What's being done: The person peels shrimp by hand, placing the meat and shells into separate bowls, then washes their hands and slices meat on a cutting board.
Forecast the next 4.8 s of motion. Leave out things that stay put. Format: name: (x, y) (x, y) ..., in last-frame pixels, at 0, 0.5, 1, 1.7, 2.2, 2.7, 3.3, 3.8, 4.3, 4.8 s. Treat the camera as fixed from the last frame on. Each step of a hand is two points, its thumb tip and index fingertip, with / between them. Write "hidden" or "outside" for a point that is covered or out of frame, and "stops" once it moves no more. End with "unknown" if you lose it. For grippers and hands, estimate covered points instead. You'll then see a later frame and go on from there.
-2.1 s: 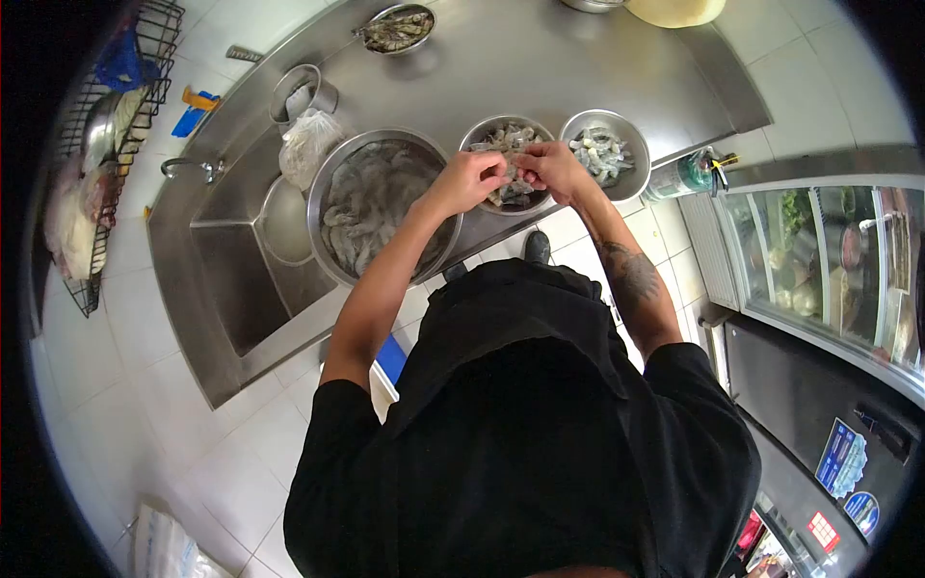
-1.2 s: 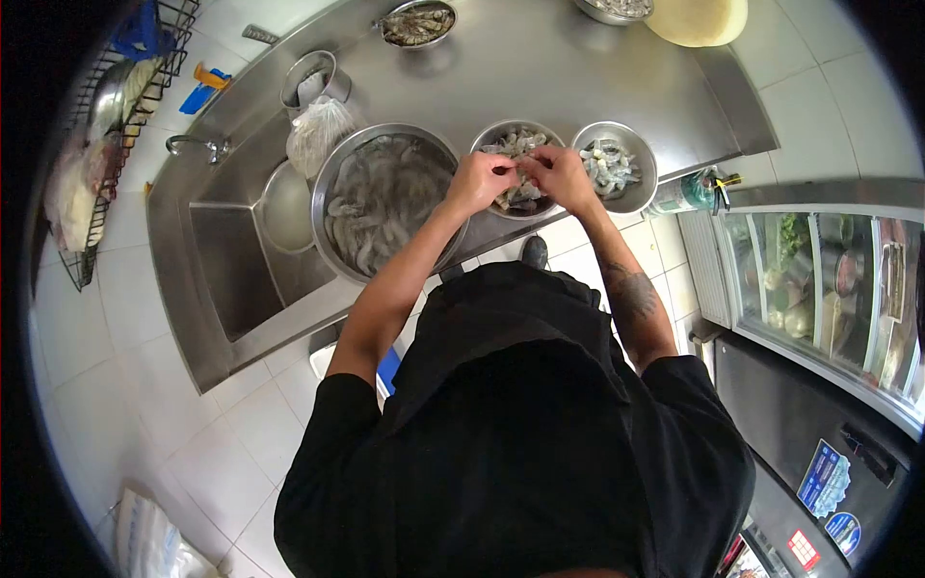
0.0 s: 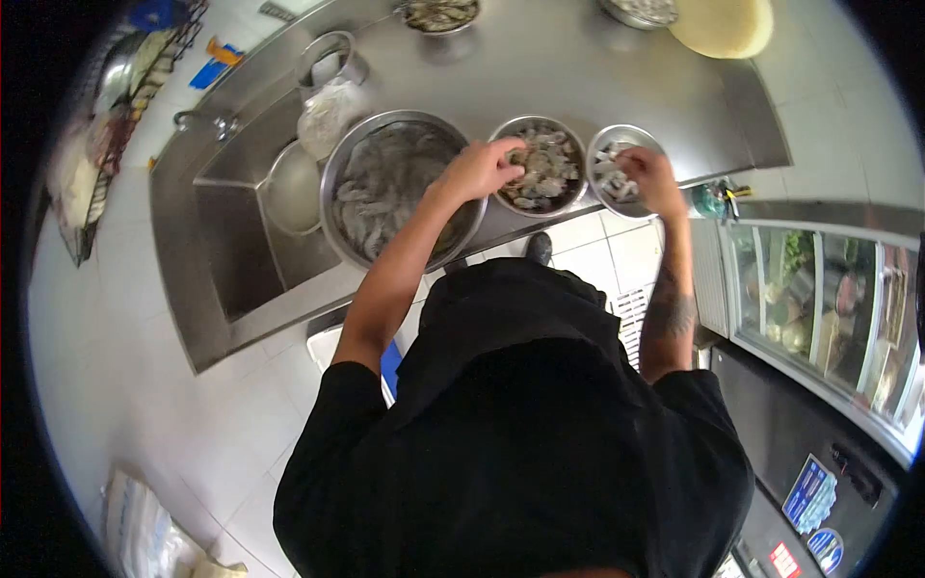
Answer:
raw gray shrimp: hidden hidden (418, 198) (545, 144) (523, 150) (522, 159) (510, 160) (549, 162) (550, 161) (582, 165)
left hand: (520, 164)/(520, 147) (416, 217)/(403, 213) (410, 189)/(416, 190) (536, 151)/(540, 142) (516, 150)/(516, 138) (508, 159)/(505, 154) (507, 164)/(502, 161) (536, 174)/(541, 160) (543, 172)/(538, 162) (539, 174)/(527, 163)
right hand: (622, 160)/(620, 155) (549, 169)/(549, 161) (438, 190)/(419, 175) (542, 156)/(548, 154) (534, 158)/(539, 142) (545, 163)/(550, 160) (537, 151)/(534, 152) (550, 145)/(549, 155) (549, 151)/(546, 158) (599, 156)/(595, 163)

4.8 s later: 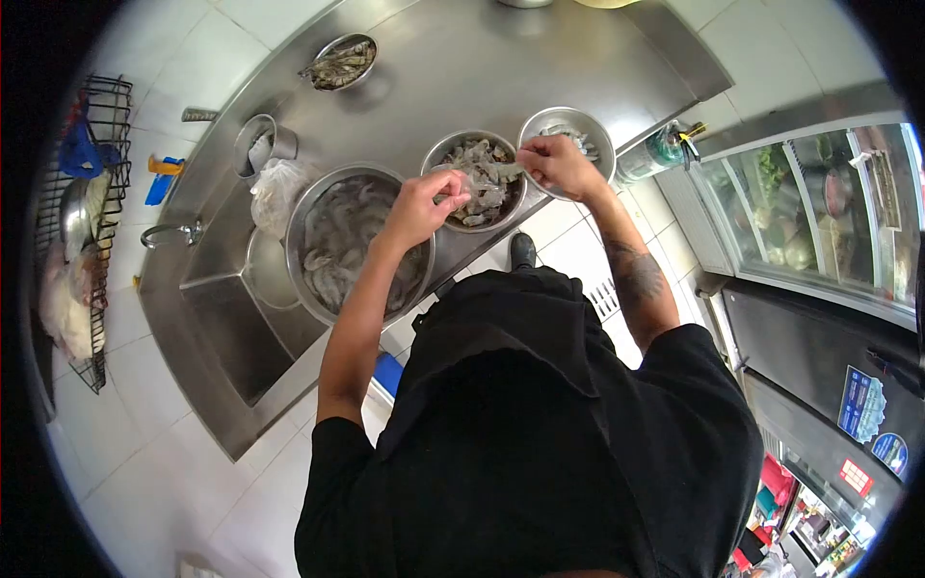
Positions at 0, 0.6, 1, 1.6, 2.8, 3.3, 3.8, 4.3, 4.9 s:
raw gray shrimp: hidden hidden (388, 233) (368, 216) (452, 182) (456, 200) (446, 209) hidden hidden
left hand: (466, 194)/(450, 187) (396, 252)/(387, 238) (388, 242)/(386, 241) (360, 227)/(367, 219) (439, 176)/(438, 165) (439, 200)/(440, 195) (434, 212)/(433, 206) (457, 203)/(453, 197) (486, 198)/(476, 193)
right hand: (520, 153)/(521, 161) (488, 171)/(488, 163) (401, 222)/(399, 210) (379, 219)/(372, 220) (466, 189)/(464, 183) (475, 195)/(483, 196) (472, 195)/(478, 193) (456, 187)/(445, 190) (462, 194)/(472, 191)

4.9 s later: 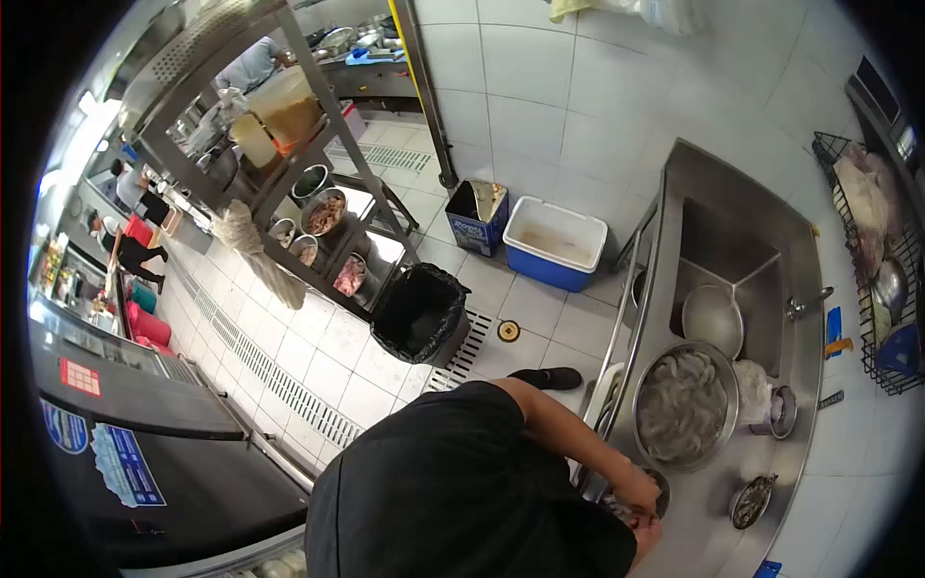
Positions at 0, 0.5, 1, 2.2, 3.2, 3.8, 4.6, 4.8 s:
raw gray shrimp: hidden hidden hidden hidden (719, 425) (656, 515) (650, 503) (655, 507)
left hand: (631, 510)/(638, 508) (631, 517)/(643, 518) (632, 507)/(647, 512) (649, 503)/(658, 499) (714, 421)/(719, 425) (661, 518)/(664, 506) (660, 498)/(662, 498) (667, 499)/(670, 497)
right hand: (648, 502)/(642, 508) (649, 513)/(643, 516) (650, 524)/(645, 525) (628, 555)/(634, 554) (713, 435)/(727, 439) (652, 511)/(646, 515) (643, 512)/(641, 514) (645, 518)/(640, 516)

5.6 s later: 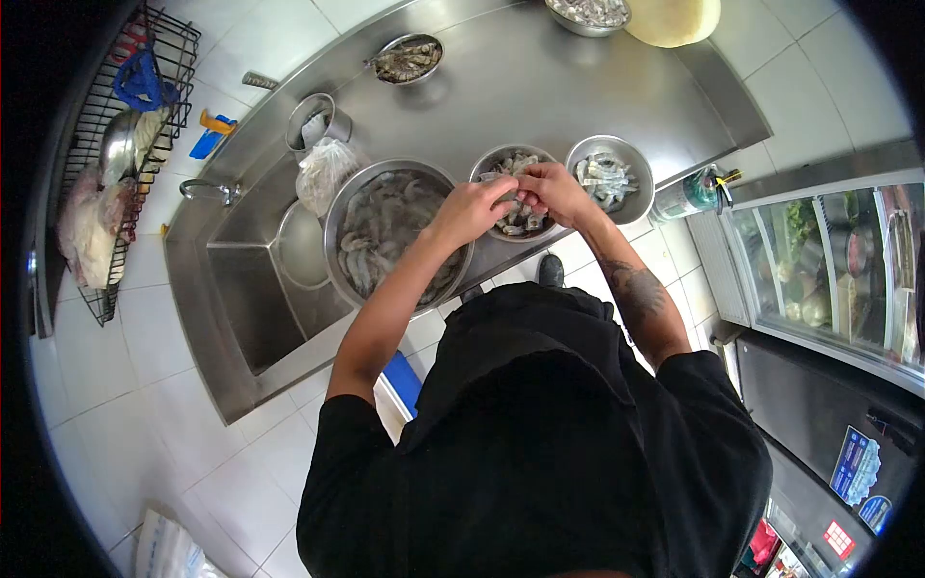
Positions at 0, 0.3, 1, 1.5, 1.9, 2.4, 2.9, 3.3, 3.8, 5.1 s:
raw gray shrimp: (516, 189) (519, 195) (573, 196) (518, 185) (603, 174) hidden hidden hidden hidden hidden
raw gray shrimp: hidden hidden hidden hidden hidden (401, 262) (413, 191) (491, 168) (508, 183) (480, 194)
left hand: (512, 202)/(513, 185) (510, 202)/(507, 193) (504, 192)/(500, 173) (508, 179)/(513, 181) (434, 200)/(423, 198) (399, 262)/(391, 255) (388, 201)/(388, 197) (486, 170)/(482, 161) (505, 179)/(499, 172) (472, 195)/(472, 193)
right hand: (517, 178)/(517, 186) (516, 181)/(516, 188) (578, 186)/(576, 183) (531, 185)/(523, 177) (596, 173)/(607, 165) (434, 248)/(428, 242) (423, 197)/(428, 201) (490, 171)/(499, 175) (505, 190)/(509, 186) (561, 175)/(568, 187)

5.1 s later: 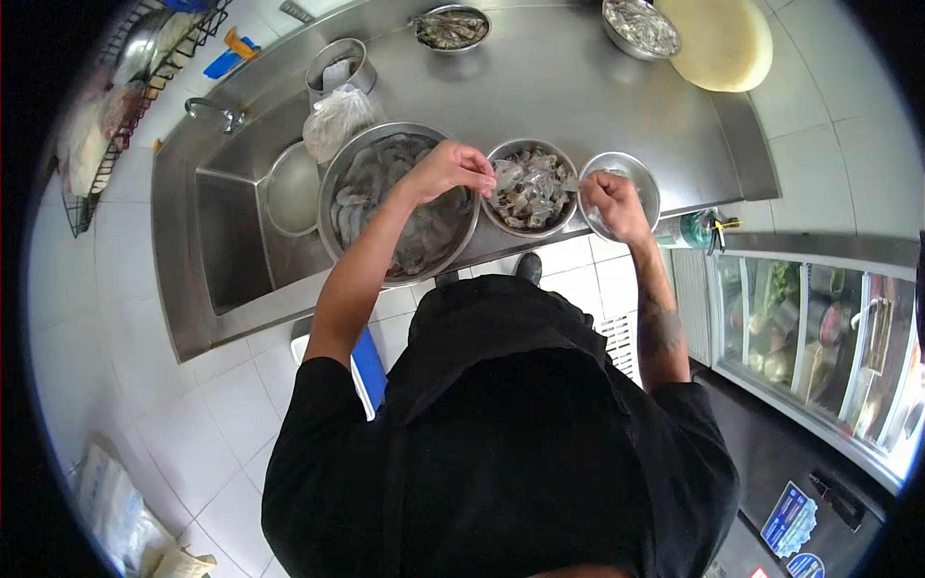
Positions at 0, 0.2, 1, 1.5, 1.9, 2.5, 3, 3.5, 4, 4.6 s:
raw gray shrimp: (499, 179) (511, 173) (530, 192) (573, 195) (621, 201) hidden hidden hidden hidden hidden
raw gray shrimp: hidden hidden hidden hidden hidden (430, 206) (442, 180) (524, 159) (519, 192) (519, 197)
left hand: (491, 178)/(491, 176) (502, 179)/(496, 176) (520, 201)/(515, 191) (522, 187)/(514, 177) (431, 207)/(428, 197) (426, 211)/(421, 196) (440, 183)/(436, 171) (520, 162)/(518, 153) (504, 193)/(508, 183) (506, 192)/(499, 186)
right hand: (582, 182)/(585, 195) (552, 174)/(555, 183) (537, 180)/(532, 193) (590, 186)/(588, 188) (622, 198)/(627, 192) (447, 203)/(445, 187) (453, 187)/(455, 179) (536, 185)/(542, 164) (538, 203)/(544, 199) (542, 201)/(551, 198)

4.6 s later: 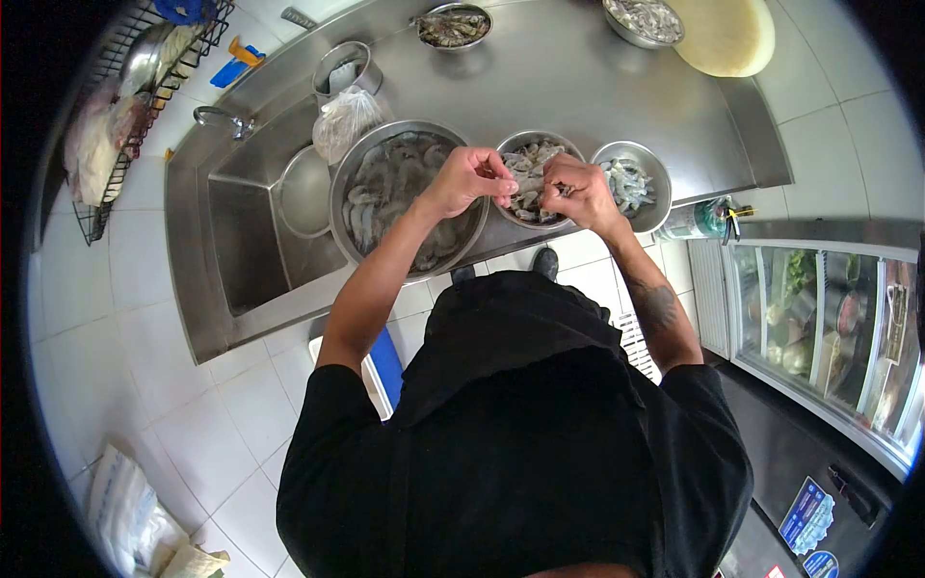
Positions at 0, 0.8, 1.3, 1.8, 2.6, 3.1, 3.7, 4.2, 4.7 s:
raw gray shrimp: (526, 188) (530, 179) (549, 179) (549, 182) (544, 187) (553, 196) (554, 176) (570, 175) (628, 181)
left hand: (512, 183)/(505, 177) (524, 178)/(516, 176) (538, 188)/(539, 182) (538, 189)/(532, 180) (533, 200)/(534, 194) (531, 200)/(524, 194) (553, 188)/(556, 162) (521, 174)/(522, 166) (499, 188)/(493, 176)
right hand: (549, 190)/(557, 188) (537, 165)/(537, 180) (550, 170)/(551, 187) (557, 176)/(554, 177) (547, 185)/(545, 187) (571, 194)/(570, 196) (560, 168)/(561, 175) (578, 183)/(575, 173) (634, 177)/(630, 160)

